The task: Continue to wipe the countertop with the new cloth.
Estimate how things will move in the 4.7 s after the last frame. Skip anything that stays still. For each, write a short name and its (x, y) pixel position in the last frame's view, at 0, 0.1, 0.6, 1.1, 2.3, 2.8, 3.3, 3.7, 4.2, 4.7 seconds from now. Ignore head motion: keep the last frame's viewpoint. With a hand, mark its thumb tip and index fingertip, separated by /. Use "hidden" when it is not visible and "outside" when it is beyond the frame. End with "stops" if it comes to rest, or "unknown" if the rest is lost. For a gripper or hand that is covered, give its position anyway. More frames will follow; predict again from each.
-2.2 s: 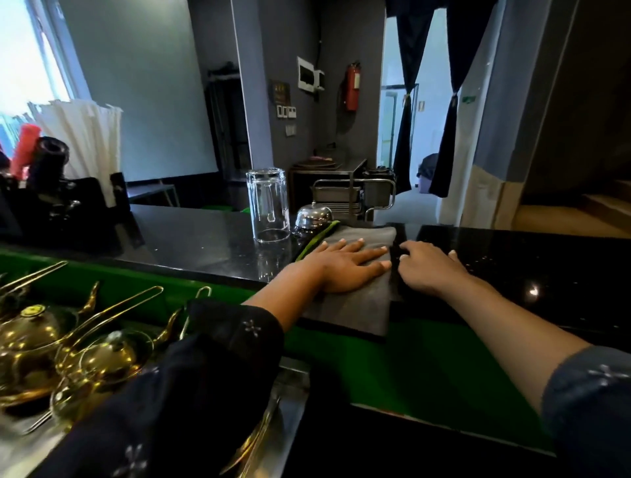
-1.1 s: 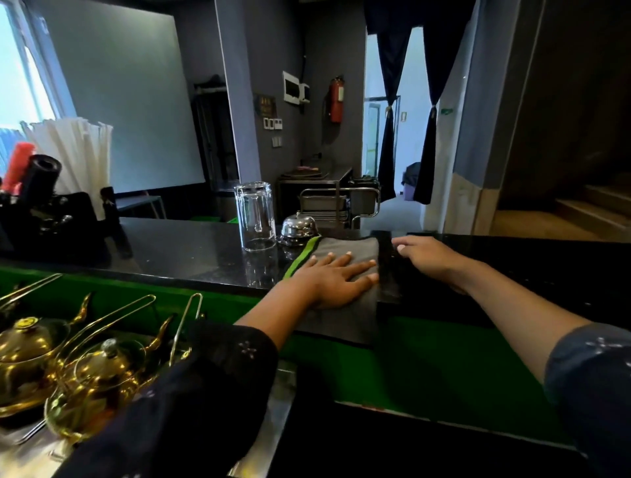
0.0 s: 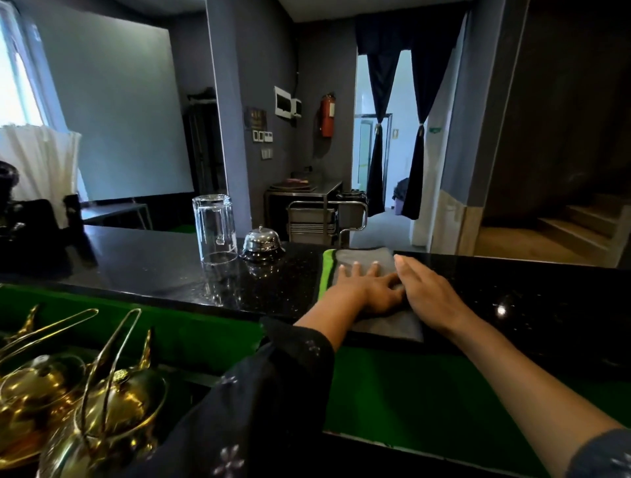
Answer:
gray cloth with green edge: (371, 293) (382, 310) (356, 280) (416, 284) (472, 335) (536, 340) (475, 337) (444, 286) (515, 305) (615, 361)
left hand: (408, 288)/(399, 268) (409, 297)/(405, 277) (307, 273)/(306, 259) (308, 272)/(305, 259) (307, 275)/(304, 264) (381, 279)/(364, 266) stops
right hand: (396, 259)/(392, 251) (394, 262)/(391, 253) (315, 264)/(338, 248) (376, 260)/(383, 256) (425, 303)/(418, 280) (485, 310)/(475, 288) (419, 289)/(412, 271) (412, 258)/(415, 249) (465, 268)/(469, 261) (552, 313)/(546, 294)

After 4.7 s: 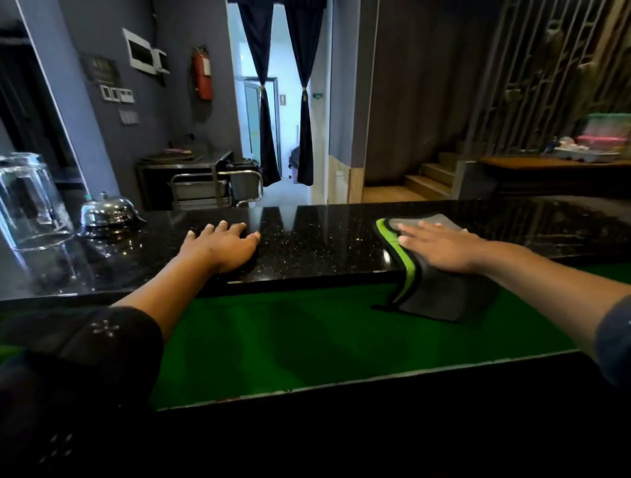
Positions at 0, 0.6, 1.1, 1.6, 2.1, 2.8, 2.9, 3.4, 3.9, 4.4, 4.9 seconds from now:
gray cloth with green edge: (439, 264) (442, 267) (347, 246) (375, 231) (422, 257) (420, 266) (409, 274) (480, 265) (469, 262) (426, 229) (452, 272)
left hand: (256, 233)/(242, 221) (338, 229)/(311, 213) (327, 233)/(310, 220) (329, 229)/(313, 216) (326, 228)/(313, 217) (340, 231)/(316, 221) (339, 231)/(315, 221) (338, 229)/(315, 220) (381, 228)/(355, 217) stops
right hand: (398, 236)/(395, 223) (407, 238)/(400, 223) (318, 221)/(311, 213) (348, 211)/(347, 203) (372, 217)/(376, 210) (380, 222)/(384, 213) (370, 237)/(366, 224) (437, 221)/(436, 213) (428, 222)/(421, 211) (407, 203)/(402, 198) (416, 238)/(399, 223)

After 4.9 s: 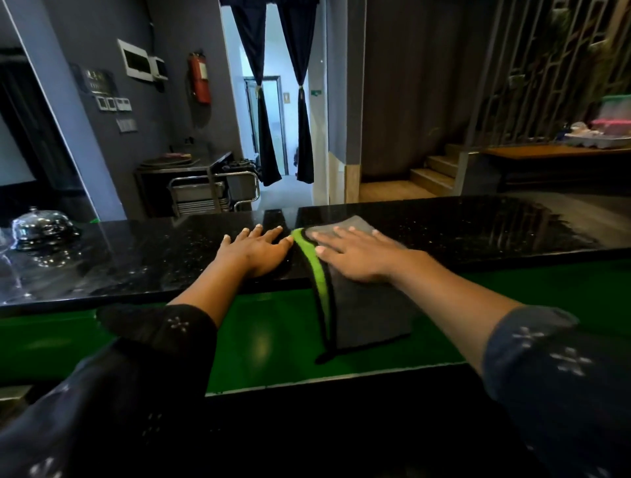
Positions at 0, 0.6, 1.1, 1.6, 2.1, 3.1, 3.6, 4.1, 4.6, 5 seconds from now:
gray cloth with green edge: (360, 281) (400, 281) (426, 280) (407, 242) (430, 226) (488, 267) (440, 278) (460, 261) (543, 252) (536, 232)
left hand: (292, 238)/(280, 226) (292, 236)/(281, 225) (296, 235)/(281, 225) (366, 233)/(349, 220) (356, 228)/(344, 216) (361, 231)/(348, 221) (363, 230)/(350, 219) (362, 229)/(348, 219) (465, 222)/(444, 213) (467, 216)/(446, 206)
right hand: (318, 247)/(313, 231) (368, 247)/(365, 231) (386, 229)/(389, 218) (379, 216)/(383, 205) (409, 203)/(409, 198) (455, 240)/(448, 227) (405, 241)/(398, 228) (415, 220)/(413, 212) (501, 214)/(493, 206) (507, 206)/(497, 198)

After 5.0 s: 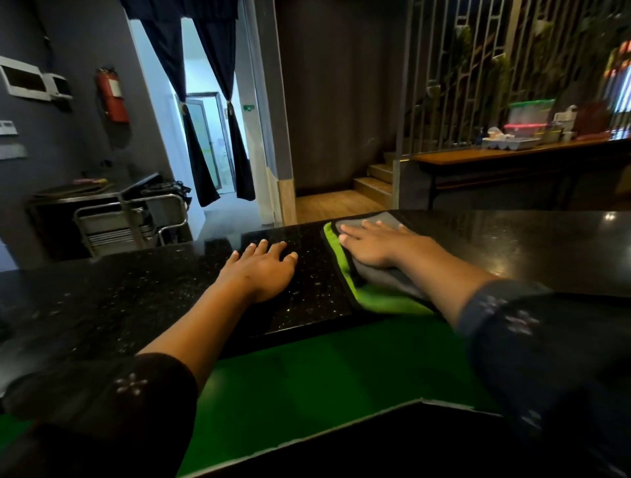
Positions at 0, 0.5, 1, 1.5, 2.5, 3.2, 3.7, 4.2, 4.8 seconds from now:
gray cloth with green edge: (381, 263) (372, 243) (384, 286) (361, 255) (387, 270) (308, 271) (264, 305) (126, 360) (107, 377)
left hand: (294, 253)/(284, 239) (293, 253)/(285, 239) (293, 255)/(283, 240) (291, 253)/(284, 239) (263, 252)/(251, 235) (86, 309)/(84, 285) (84, 307)/(84, 283) (50, 287)/(61, 303) (68, 356)/(37, 345)
right hand: (342, 236)/(342, 225) (349, 216)/(355, 211) (345, 258)/(343, 242) (321, 233)/(326, 221) (346, 250)/(341, 237) (252, 247)/(266, 233) (184, 275)/(198, 257) (51, 307)/(80, 281) (115, 343)/(173, 310)

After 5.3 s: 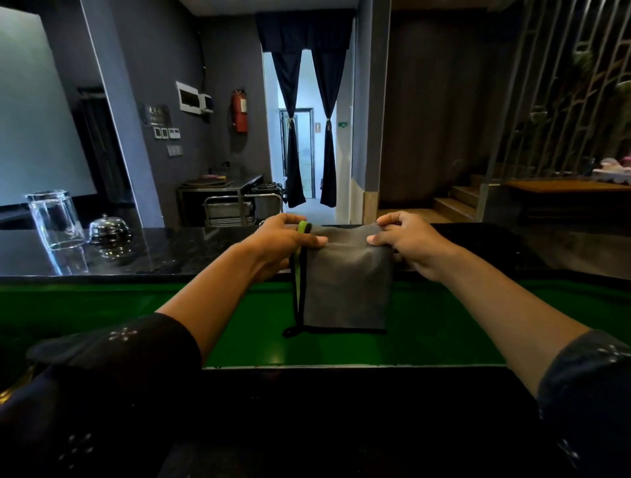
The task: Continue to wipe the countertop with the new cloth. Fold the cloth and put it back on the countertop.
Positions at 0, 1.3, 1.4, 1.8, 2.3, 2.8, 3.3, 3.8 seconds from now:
gray cloth with green edge: (343, 278) (328, 261) (320, 262) (304, 252) (268, 325) (145, 356) (71, 259) (82, 263)
left hand: (326, 242)/(312, 221) (302, 234)/(298, 232) (299, 229)/(293, 232) (271, 180)/(271, 207) (228, 270)/(222, 291) (107, 304)/(104, 322) (42, 222)/(37, 231) (70, 243)/(77, 234)
right hand: (366, 239)/(373, 224) (360, 241)/(364, 221) (361, 237)/(366, 227) (362, 195)/(343, 214) (309, 261)/(304, 271) (188, 294)/(188, 305) (98, 218)/(109, 225) (80, 237)/(88, 232)

